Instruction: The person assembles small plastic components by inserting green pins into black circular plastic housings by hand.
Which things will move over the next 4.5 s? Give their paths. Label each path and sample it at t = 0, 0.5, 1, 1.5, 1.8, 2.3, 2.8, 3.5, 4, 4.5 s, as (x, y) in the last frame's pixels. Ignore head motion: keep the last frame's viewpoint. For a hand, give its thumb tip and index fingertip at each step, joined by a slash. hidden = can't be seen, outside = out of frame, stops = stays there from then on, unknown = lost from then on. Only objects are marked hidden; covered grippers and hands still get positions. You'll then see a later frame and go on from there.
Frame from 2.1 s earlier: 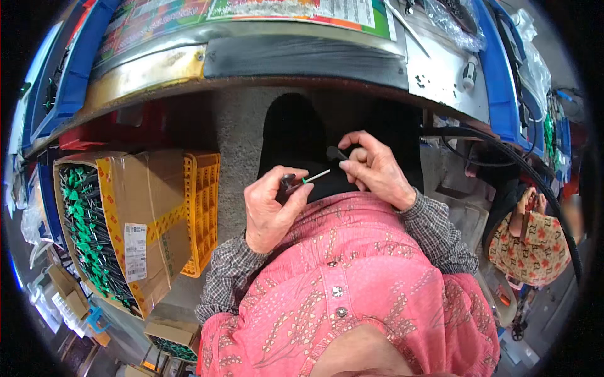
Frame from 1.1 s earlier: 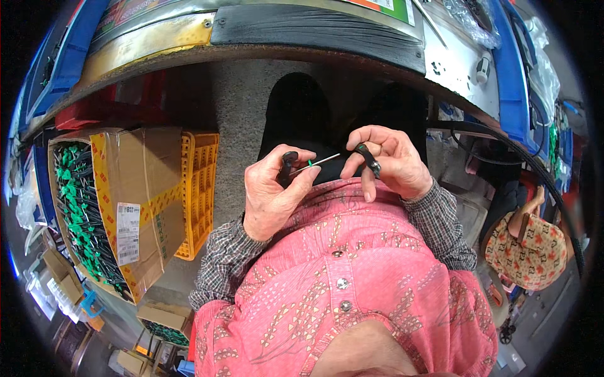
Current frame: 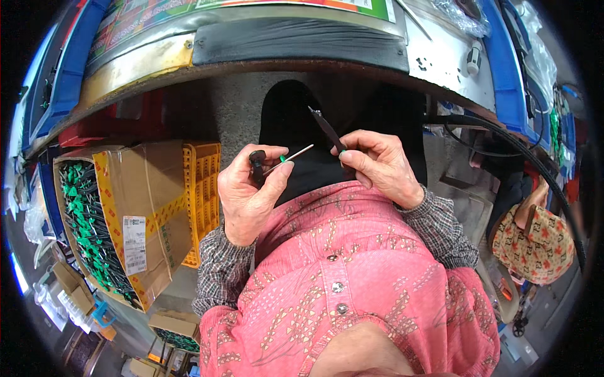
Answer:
black compass leg with threaded rod and green wheel: (258, 170) (196, 83) (212, 7) (205, 15) stops
black compass leg with metal tip: (330, 134) (334, 139) (347, 132) (366, 130) (367, 136) (364, 133) (335, 122) (321, 116) (303, 121) (302, 129)
slim metal tweezers: (414, 18) (414, 18) (414, 18) (414, 18) (414, 18) (414, 18) (414, 18) (399, 9) (397, 91) (368, 136)
left hand: (287, 167)/(283, 154) (221, 70)/(209, 55) (213, 9)/outside (233, 11)/outside (349, 164)/(346, 140) (350, 167)/(353, 156) (326, 155)/(329, 146) (317, 147)/(324, 135) (300, 153)/(316, 136) (299, 157)/(309, 141)
right hand: (343, 157)/(337, 154) (346, 163)/(342, 154) (357, 151)/(346, 141) (367, 142)/(355, 136) (367, 148)/(354, 141) (357, 156)/(347, 143) (389, 103)/(385, 92) (414, 20)/(423, 24) (369, 105)/(376, 89) (348, 149)/(349, 131)

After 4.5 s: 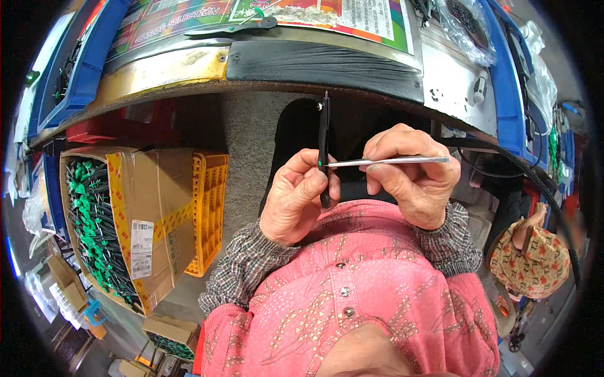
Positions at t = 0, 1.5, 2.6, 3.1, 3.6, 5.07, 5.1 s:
black compass leg with metal tip: (324, 149) (320, 149) (311, 149) (314, 150) (319, 144) (346, 150) (347, 150)
slim metal tweezers: (389, 161) (374, 129) (337, 194) (379, 180) (422, 103) (420, 46) (420, 46)
left hand: (320, 175)/(328, 159) (310, 169)/(323, 166) (305, 164)/(314, 157) (304, 164)/(318, 160) (306, 163)/(325, 159) (325, 168)/(341, 173) (327, 168)/(342, 174)
right hand: (369, 171)/(372, 155) (358, 136)/(355, 128) (336, 203)/(327, 184) (359, 177)/(364, 165) (414, 90)/(410, 66) (348, 169)/(346, 161) (349, 169)/(348, 163)

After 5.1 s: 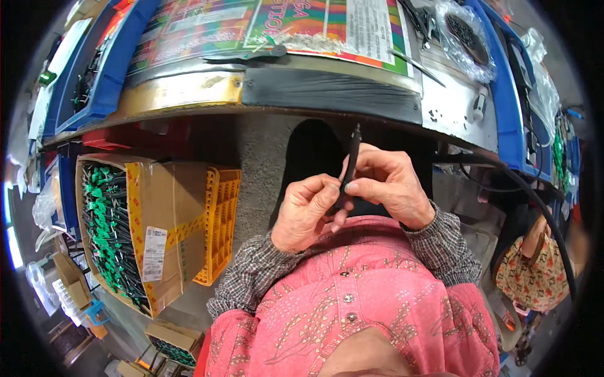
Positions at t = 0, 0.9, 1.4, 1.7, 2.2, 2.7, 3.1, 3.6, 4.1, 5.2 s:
black compass leg with threaded rod and green wheel: (248, 56) (257, 52) (238, 41) (230, 92) (292, 168) (306, 195) (315, 202) (329, 197) (332, 194) (333, 193)
black compass leg with metal tip: (350, 170) (363, 162) (364, 160) (370, 163) (376, 167) (382, 177) (391, 184) stops
left hand: (331, 186)/(345, 192) (239, 62)/(256, 45) (230, 51)/(244, 30) (221, 95)/(234, 72) (299, 169)/(309, 157) (331, 200)/(332, 185) (345, 210)/(341, 192) (356, 203)/(351, 188) (359, 201)/(355, 185) (360, 197)/(356, 181)
right hand: (351, 187)/(351, 182) (359, 178)/(356, 169) (360, 176)/(358, 167) (365, 178)/(361, 167) (371, 181)/(368, 169) (378, 188)/(373, 175) (388, 192)/(383, 181) (392, 192)/(388, 181) (389, 192)/(387, 180) (383, 194)/(383, 181)

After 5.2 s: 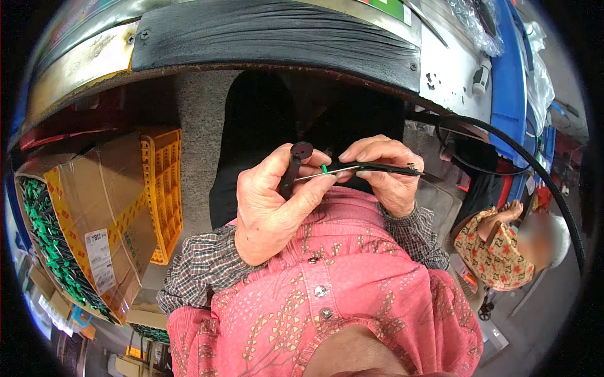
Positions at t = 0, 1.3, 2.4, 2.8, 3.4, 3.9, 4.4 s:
black compass leg with threaded rod and green wheel: (291, 174) (300, 185) (284, 171) (279, 165) (286, 167) (293, 176) (296, 184)
black compass leg with metal tip: (370, 167) (351, 160) (351, 163) (342, 146) (341, 138) (331, 127) (333, 121)
left hand: (329, 181)/(323, 158) (319, 186)/(322, 169) (313, 176)/(309, 156) (312, 169)/(308, 148) (296, 159)/(314, 148) (303, 162)/(308, 130) (319, 178)/(316, 113)
right hand: (357, 174)/(359, 157) (353, 173)/(347, 166) (352, 155)/(337, 146) (344, 155)/(336, 145) (347, 145)/(335, 142) (316, 182)/(333, 119) (314, 191)/(347, 103)

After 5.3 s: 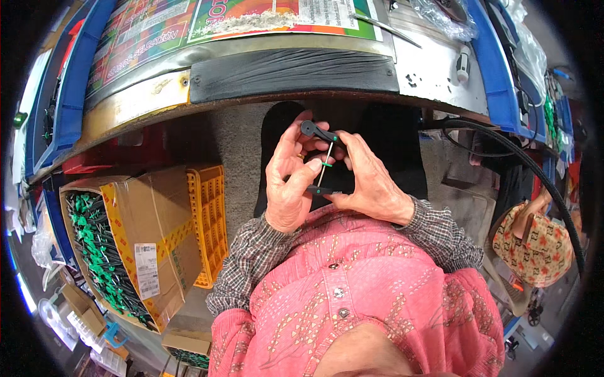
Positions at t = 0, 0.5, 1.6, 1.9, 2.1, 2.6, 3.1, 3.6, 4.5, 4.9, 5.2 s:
black compass leg with threaded rod and green wheel: (317, 190) (316, 192) (314, 190) (312, 190) (312, 189) (313, 189) (313, 187) (314, 184) (312, 178) (306, 181) (307, 184)
black compass leg with metal tip: (327, 137) (323, 139) (318, 142) (316, 143) (315, 144) (315, 148) (316, 150) (317, 155) (319, 162) (316, 168) (319, 170)
left hand: (320, 164)/(308, 115) (308, 146)/(306, 121) (283, 139)/(303, 128) (279, 139)/(302, 130) (278, 139)/(303, 133) (271, 140)/(302, 137) (270, 137)/(301, 138) (267, 135)/(303, 146) (263, 129)/(304, 153) (262, 119)/(302, 149) (253, 118)/(305, 136)
right hand: (332, 194)/(338, 133) (331, 197)/(332, 137) (329, 195)/(327, 141) (326, 194)/(326, 141) (327, 194)/(325, 143) (327, 194)/(324, 146) (327, 194)/(324, 147) (328, 189)/(323, 152) (322, 187)/(325, 166) (322, 192)/(329, 185) (320, 184)/(321, 187)

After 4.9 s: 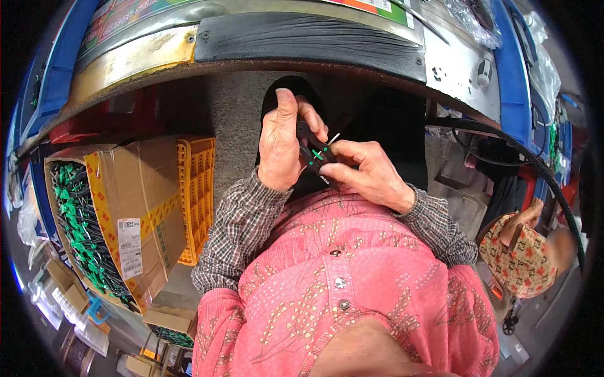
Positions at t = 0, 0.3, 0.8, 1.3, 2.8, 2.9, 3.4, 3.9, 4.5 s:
left hand: (274, 90)/(312, 128) (263, 88)/(316, 114) (318, 161)/(316, 136) (313, 165)/(311, 135) (302, 124)/(308, 127) (304, 124)/(310, 128) (310, 128)/(315, 128) stops
right hand: (327, 176)/(334, 170) (326, 168)/(326, 171) (328, 160)/(326, 164) (325, 169)/(322, 171) (320, 166)/(316, 162) (321, 159)/(317, 157) stops

